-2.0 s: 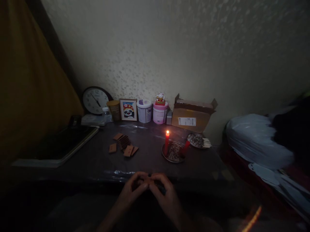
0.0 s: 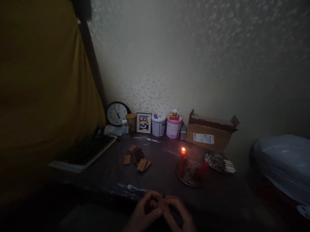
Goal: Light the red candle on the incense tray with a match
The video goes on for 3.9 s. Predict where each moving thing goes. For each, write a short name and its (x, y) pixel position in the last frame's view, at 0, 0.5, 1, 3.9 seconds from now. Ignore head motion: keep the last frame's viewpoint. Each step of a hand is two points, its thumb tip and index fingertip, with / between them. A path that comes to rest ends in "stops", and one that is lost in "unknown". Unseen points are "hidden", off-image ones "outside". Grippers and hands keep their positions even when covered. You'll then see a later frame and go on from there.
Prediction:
left hand: (162, 211)/(161, 200) (162, 211)/(162, 201) (162, 212)/(163, 202) (158, 198)/(166, 194)
right hand: (164, 209)/(164, 205) (164, 209)/(164, 205) (164, 211)/(164, 206) (164, 211)/(165, 197)

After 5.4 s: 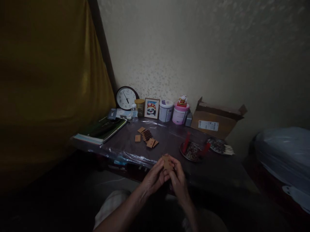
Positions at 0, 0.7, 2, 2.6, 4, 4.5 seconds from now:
small brown matchbox: (168, 164) (167, 165) (169, 175) (168, 177) (166, 172) (167, 171)
left hand: (163, 161)/(168, 156) (163, 161)/(168, 157) (166, 167)/(174, 169) (165, 168)/(173, 173) (163, 166)/(170, 161) (164, 166)/(168, 158)
right hand: (169, 167)/(169, 158) (167, 167)/(169, 158) (176, 164)/(175, 165) (174, 169)/(173, 171) (178, 169)/(176, 170) (178, 166)/(174, 166)

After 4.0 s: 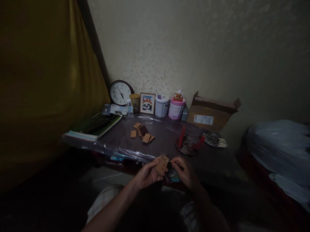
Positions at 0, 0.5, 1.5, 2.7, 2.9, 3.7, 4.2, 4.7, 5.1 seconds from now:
small brown matchbox: (162, 166) (162, 165) (161, 159) (163, 158) (162, 157) (164, 157) (164, 157) (161, 157) (161, 154)
wooden match: (170, 162) (169, 161) (165, 154) (170, 151) (173, 151) (170, 154) (168, 154) (166, 156) (168, 153)
right hand: (174, 163)/(171, 164) (173, 160)/(169, 160) (165, 165)/(164, 160) (169, 161)/(169, 157) (174, 157)/(173, 156) (175, 158)/(172, 155) (173, 159)/(170, 156) (171, 160)/(167, 157) (176, 158)/(172, 156)

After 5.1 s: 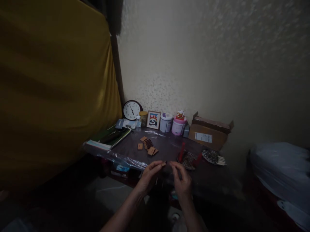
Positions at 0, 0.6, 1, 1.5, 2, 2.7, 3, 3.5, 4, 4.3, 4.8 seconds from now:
small brown matchbox: (163, 164) (164, 166) (164, 167) (160, 172) (154, 178) (148, 181) stops
wooden match: (169, 164) (174, 164) (181, 164) (183, 162) (188, 162) (189, 160) (190, 159) (190, 156) (191, 152) (190, 149) (189, 145)
left hand: (161, 166)/(162, 163) (162, 167)/(163, 164) (162, 168)/(162, 165) (157, 170)/(158, 168) (149, 179)/(151, 173) (142, 182)/(147, 176) stops
right hand: (175, 168)/(171, 166) (177, 170)/(175, 166) (185, 167)/(183, 165) (188, 164)/(186, 164) (191, 163)/(189, 164) (194, 162)/(192, 162) (194, 160)/(193, 160) (195, 157)/(194, 156) (196, 154)/(196, 154) (194, 150)/(196, 151) (193, 146)/(194, 148)

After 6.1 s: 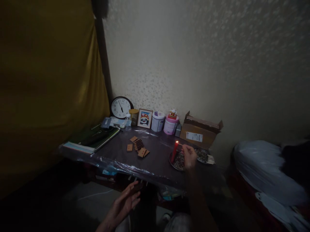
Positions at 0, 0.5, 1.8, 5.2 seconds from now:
right hand: (184, 145)/(184, 146) (184, 145)/(185, 146) (185, 145)/(185, 145) (210, 155)/(210, 156)

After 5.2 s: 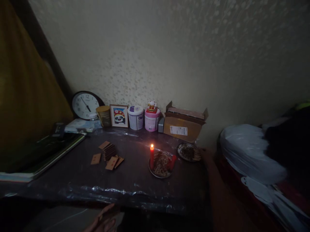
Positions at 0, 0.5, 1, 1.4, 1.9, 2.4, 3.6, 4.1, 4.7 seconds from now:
small brown matchbox: hidden hidden (114, 213) (111, 222) outside stops

